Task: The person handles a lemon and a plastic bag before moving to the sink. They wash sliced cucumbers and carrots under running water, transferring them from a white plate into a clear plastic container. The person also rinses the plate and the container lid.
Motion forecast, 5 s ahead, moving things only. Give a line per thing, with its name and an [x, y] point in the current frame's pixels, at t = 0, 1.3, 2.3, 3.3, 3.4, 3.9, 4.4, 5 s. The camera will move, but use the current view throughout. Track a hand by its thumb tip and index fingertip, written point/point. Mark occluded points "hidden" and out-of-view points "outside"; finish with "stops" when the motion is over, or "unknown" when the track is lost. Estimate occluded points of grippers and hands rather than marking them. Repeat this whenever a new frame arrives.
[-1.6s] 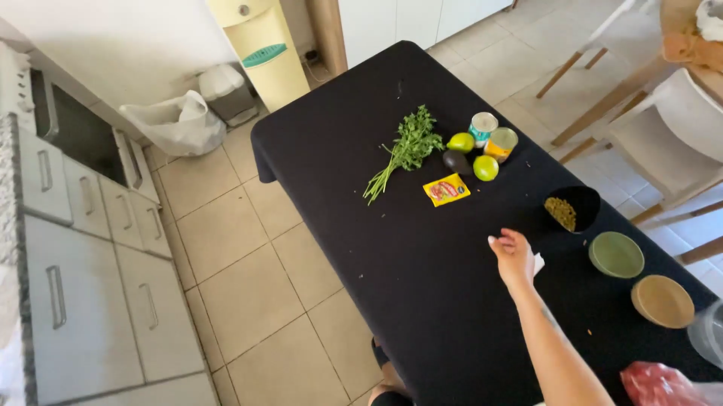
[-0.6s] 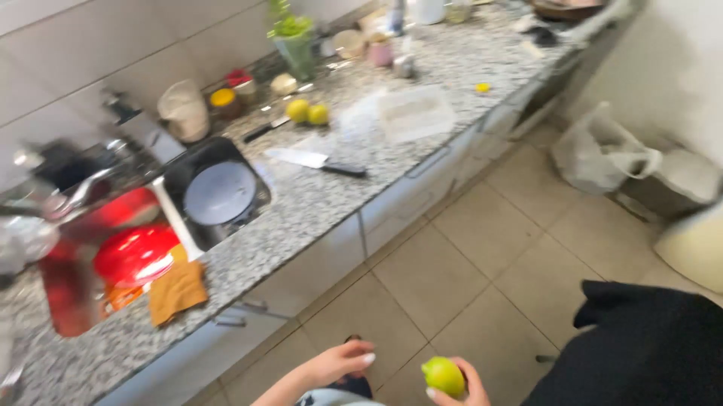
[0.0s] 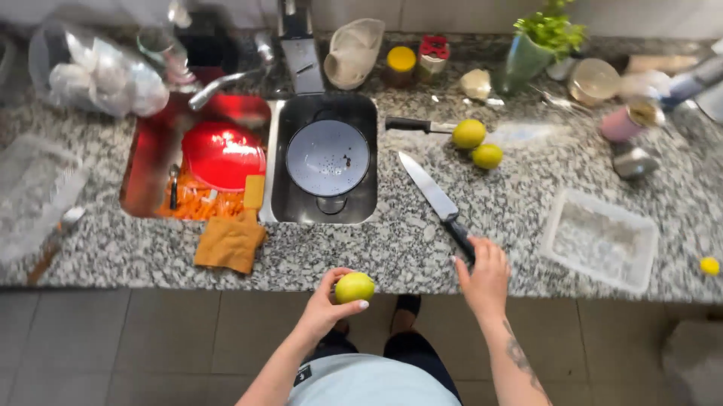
green-yellow lemon: [354, 289] [414, 215] [414, 215] [414, 215] [414, 215] [414, 215] hidden hidden
white square plate: hidden outside outside outside outside [129, 280] [170, 284] [47, 263]
translucent plastic bag: [99, 72] [99, 72] [99, 72] [99, 72] [99, 72] [99, 72] [92, 76] [67, 142]
large black-handled knife: [438, 203] [438, 193] hidden hidden hidden [308, 191] stops
left hand: [365, 305]/[352, 277] [255, 347]/[254, 344] [3, 361]/[19, 353] outside outside outside [35, 68]/[28, 64] outside
right hand: [455, 262]/[467, 242] [434, 221]/[435, 201] outside outside outside [92, 320]/[118, 316] [160, 312]/[179, 309] outside/[46, 148]

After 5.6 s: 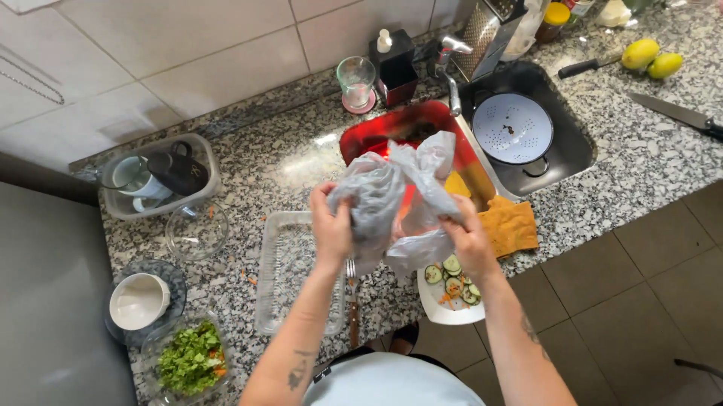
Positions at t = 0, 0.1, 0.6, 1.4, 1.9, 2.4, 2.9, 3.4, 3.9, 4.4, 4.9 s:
translucent plastic bag: [398, 203] [401, 194] [443, 235] [398, 275] [399, 267] [315, 176] [263, 160] stops
clear ribbed plastic container: [291, 268] [291, 268] [291, 268] [291, 268] [291, 268] [291, 268] [291, 268] [291, 268] [301, 269] [398, 236] [519, 267]
clear glass bowl: [197, 230] [197, 230] [197, 230] [197, 230] [197, 230] [197, 230] [195, 249] [246, 256] [344, 318] [408, 285] [513, 317]
left hand: [351, 198]/[342, 188] [364, 204]/[352, 198] [404, 220]/[395, 201] [337, 260]/[328, 234] [356, 279]/[349, 246] [218, 198]/[213, 191] [207, 248]/[200, 239] [246, 296]/[263, 282] [266, 323]/[256, 293] [260, 256]/[221, 253] [426, 184]/[423, 166]
right hand: [436, 219]/[437, 201] [422, 222]/[430, 197] [464, 244]/[488, 209] [494, 265]/[509, 261] [367, 311]/[365, 303] [396, 272]/[389, 267] [379, 307]/[377, 303] [339, 294]/[337, 266] [356, 301]/[345, 303] [425, 272]/[414, 264] [535, 318]/[522, 306]

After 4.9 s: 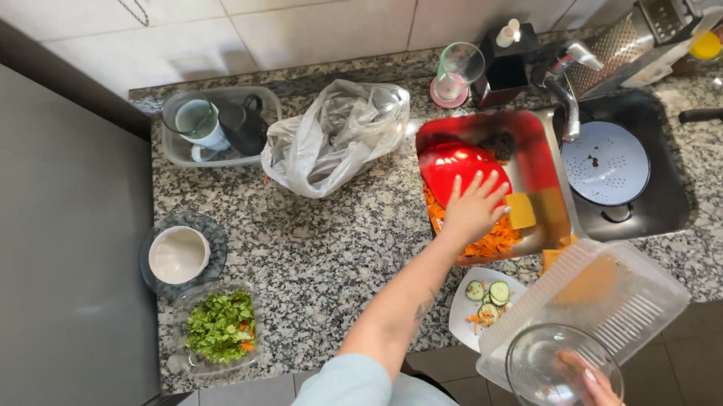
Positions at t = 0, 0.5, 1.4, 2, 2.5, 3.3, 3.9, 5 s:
white square plate: [485, 307] [485, 307] [485, 307] [476, 280] [432, 225] [444, 256] [489, 281] [509, 307]
clear ribbed plastic container: [584, 318] [586, 280] [677, 396] [636, 384] [491, 299] [482, 318] stops
clear glass bowl: [563, 368] [569, 341] outside outside [481, 343] [659, 284] stops
left hand: [510, 206]/[508, 183] [268, 184]/[257, 170] [483, 194]/[496, 174] [465, 247]/[461, 242] [392, 218]/[388, 211] [401, 251]/[400, 245] [462, 265]/[458, 253] [502, 279]/[514, 274]
right hand: [586, 375]/[570, 355] [589, 340]/[565, 328] outside outside [512, 336]/[484, 339] [651, 322]/[659, 310] [567, 315]/[546, 287] [569, 360]/[557, 334]

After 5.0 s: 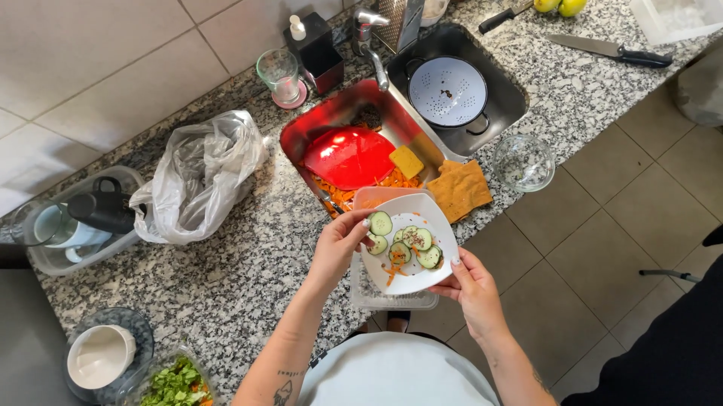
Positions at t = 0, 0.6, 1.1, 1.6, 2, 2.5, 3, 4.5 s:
white square plate: [408, 244] [414, 246] [431, 244] [428, 242] [428, 242] [422, 247] [488, 218] hidden
handful of cucumber slices: [377, 231] [405, 234] [410, 229] [407, 231] [405, 233] [403, 244] [470, 211] [397, 126]
left hand: [368, 223]/[378, 215] [415, 239]/[413, 224] [423, 243]/[416, 232] [420, 238]/[420, 228] [410, 233]/[409, 226] [407, 250]/[415, 237] [474, 213]/[474, 207] [397, 128]/[389, 132]
right hand: [452, 260]/[442, 244] [448, 260]/[438, 247] [466, 260]/[458, 246] [464, 260]/[459, 246] [463, 261]/[458, 247] [460, 264]/[452, 251] [527, 239]/[514, 230] [360, 20]/[347, 13]

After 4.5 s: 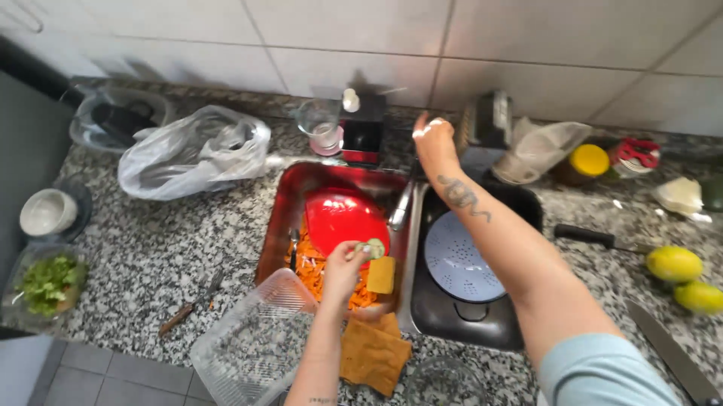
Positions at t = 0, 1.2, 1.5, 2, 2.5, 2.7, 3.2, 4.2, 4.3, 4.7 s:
handful of cucumber slices: [372, 248] [380, 231] [382, 232] [398, 234] [405, 236] [402, 227] [384, 227] [395, 232] stops
left hand: [366, 251]/[362, 246] [377, 234]/[372, 224] [385, 233]/[380, 225] [396, 230]/[392, 217] [395, 232]/[395, 224] [391, 227]/[387, 217] [366, 228]/[364, 218] [385, 232]/[387, 209] [390, 224]/[392, 208] [377, 220]/[377, 214]
right hand: [429, 132]/[424, 117] [378, 237]/[383, 227] [389, 236]/[389, 225] [400, 230]/[404, 224] [404, 227]/[405, 221] [410, 231]/[409, 218] [404, 230]/[400, 224] [413, 231]/[411, 225] [406, 230]/[404, 223] [401, 225]/[402, 225]

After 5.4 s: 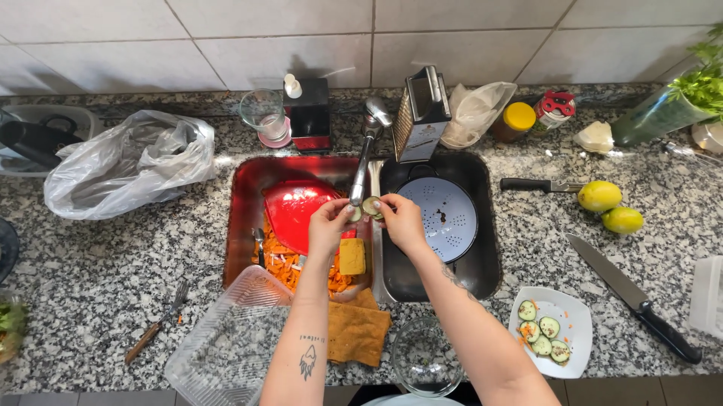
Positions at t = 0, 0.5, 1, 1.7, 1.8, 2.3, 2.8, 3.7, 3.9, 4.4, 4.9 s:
handful of cucumber slices: [365, 209] [365, 216] [356, 212] [351, 206] [358, 208] [355, 215] [351, 214] [351, 216] [355, 214] [365, 203] [374, 220]
single cucumber slice: hidden hidden [552, 329] [565, 325] [564, 327] [400, 231] [357, 209] [350, 209] hidden hidden hidden
left hand: [352, 207]/[350, 199] [354, 211]/[354, 205] [343, 211]/[342, 201] [347, 197]/[350, 195] [357, 196]/[358, 193] [345, 204]/[343, 204] [356, 218]/[353, 205] [342, 198]/[350, 210] [355, 208]/[352, 204] [364, 198]/[362, 196] [373, 189]/[369, 204]
right hand: [377, 203]/[375, 202] [369, 213]/[369, 214] [361, 213]/[367, 203] [560, 335]/[558, 318] [557, 335]/[563, 320] [399, 232]/[404, 224] [370, 204]/[363, 196] [368, 209]/[362, 202] [373, 208]/[367, 195] [486, 270]/[482, 264] [539, 333]/[550, 329]

